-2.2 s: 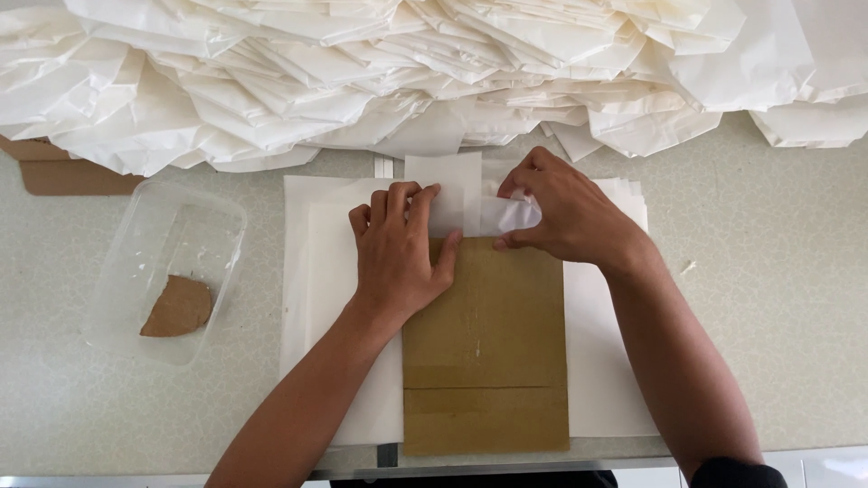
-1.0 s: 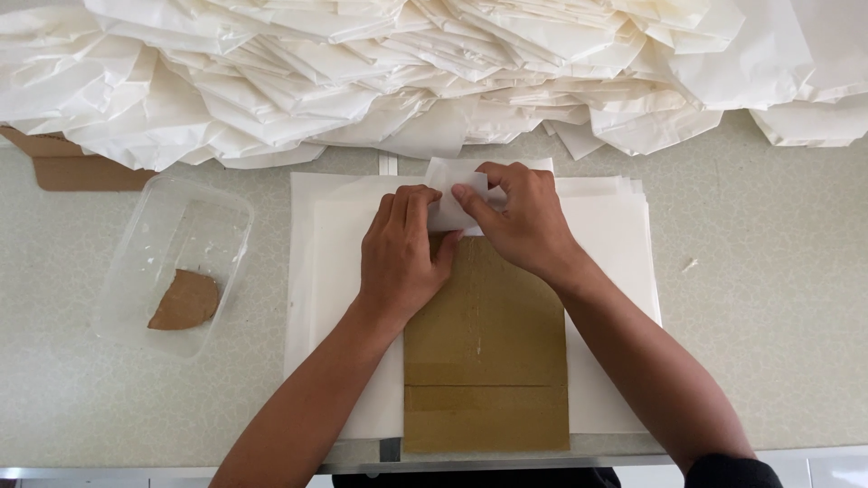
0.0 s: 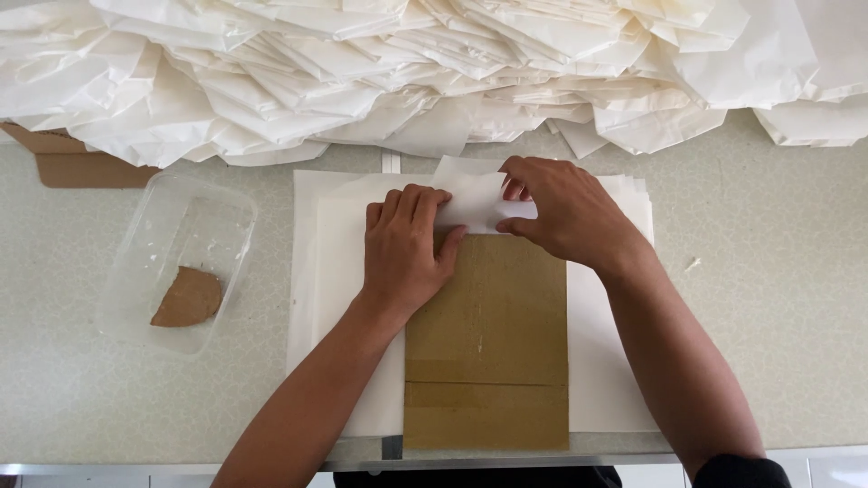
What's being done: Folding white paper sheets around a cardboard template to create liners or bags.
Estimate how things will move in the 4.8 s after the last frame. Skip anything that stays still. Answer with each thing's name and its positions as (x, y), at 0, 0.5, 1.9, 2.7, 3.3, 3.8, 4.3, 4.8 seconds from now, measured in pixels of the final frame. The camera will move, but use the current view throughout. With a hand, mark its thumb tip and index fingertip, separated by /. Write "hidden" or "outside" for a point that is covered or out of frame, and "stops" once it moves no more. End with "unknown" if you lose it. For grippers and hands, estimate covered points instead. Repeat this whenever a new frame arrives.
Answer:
left hand: (459, 229)/(446, 202) (457, 229)/(452, 211) (455, 227)/(445, 205) (456, 230)/(444, 185) (454, 229)/(445, 197) (449, 234)/(442, 190) (452, 229)/(445, 202) (452, 229)/(448, 209)
right hand: (501, 231)/(501, 191) (520, 234)/(517, 180) (505, 171)/(501, 172) (492, 198)/(497, 161) (510, 172)/(502, 163) (509, 193)/(497, 204) (492, 186)/(496, 212) (525, 189)/(543, 184)

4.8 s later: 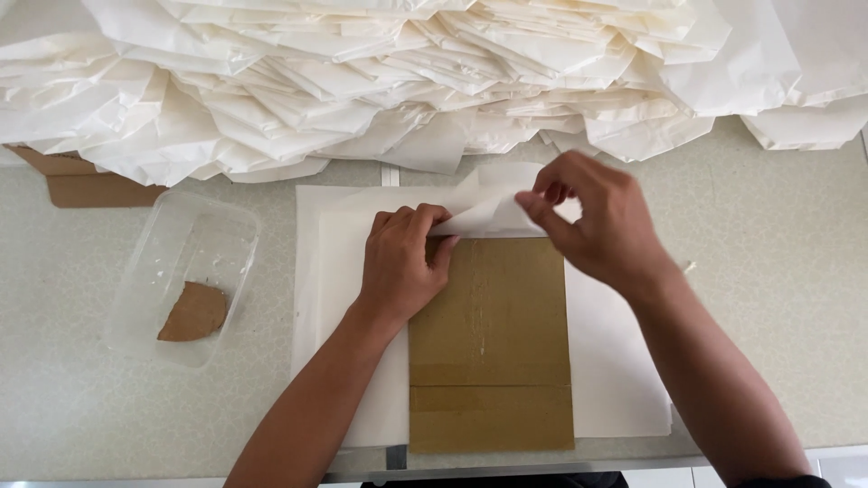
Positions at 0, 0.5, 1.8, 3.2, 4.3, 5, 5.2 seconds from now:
left hand: (450, 239)/(446, 220) (454, 229)/(455, 215) (464, 224)/(461, 218) (463, 221)/(465, 206) (457, 232)/(458, 241) (467, 237)/(459, 248) (468, 242)/(459, 249)
right hand: (519, 199)/(536, 194) (496, 225)/(502, 210) (509, 237)/(493, 191) (506, 213)/(482, 176) (518, 235)/(502, 229) (493, 259)/(489, 255) (497, 261)/(489, 261)

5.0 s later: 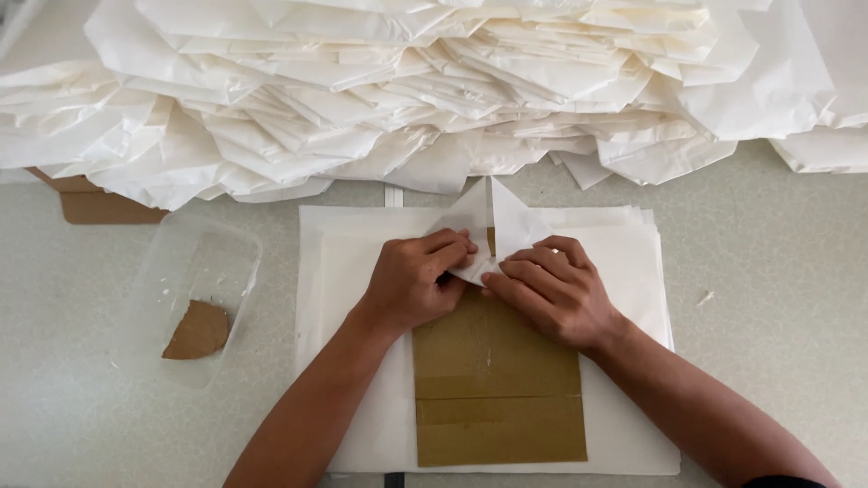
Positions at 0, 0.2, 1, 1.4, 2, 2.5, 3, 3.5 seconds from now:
white paper sheet being folded: (490, 235) (491, 235) (491, 244) (496, 251) (497, 258) (509, 259) (496, 266) (499, 267)
left hand: (469, 261)/(459, 273) (469, 266)/(460, 274) (445, 265)/(447, 263) (465, 294)/(471, 227) (469, 242)/(486, 204) (490, 248)/(509, 213) (510, 308)/(504, 207) (514, 317)/(501, 206)
right hand: (494, 287)/(491, 281) (498, 290)/(490, 288) (494, 317)/(479, 314) (487, 344)/(482, 328) (486, 357)/(485, 330) (484, 357)/(489, 332) (513, 226)/(509, 214) (535, 250)/(536, 234)

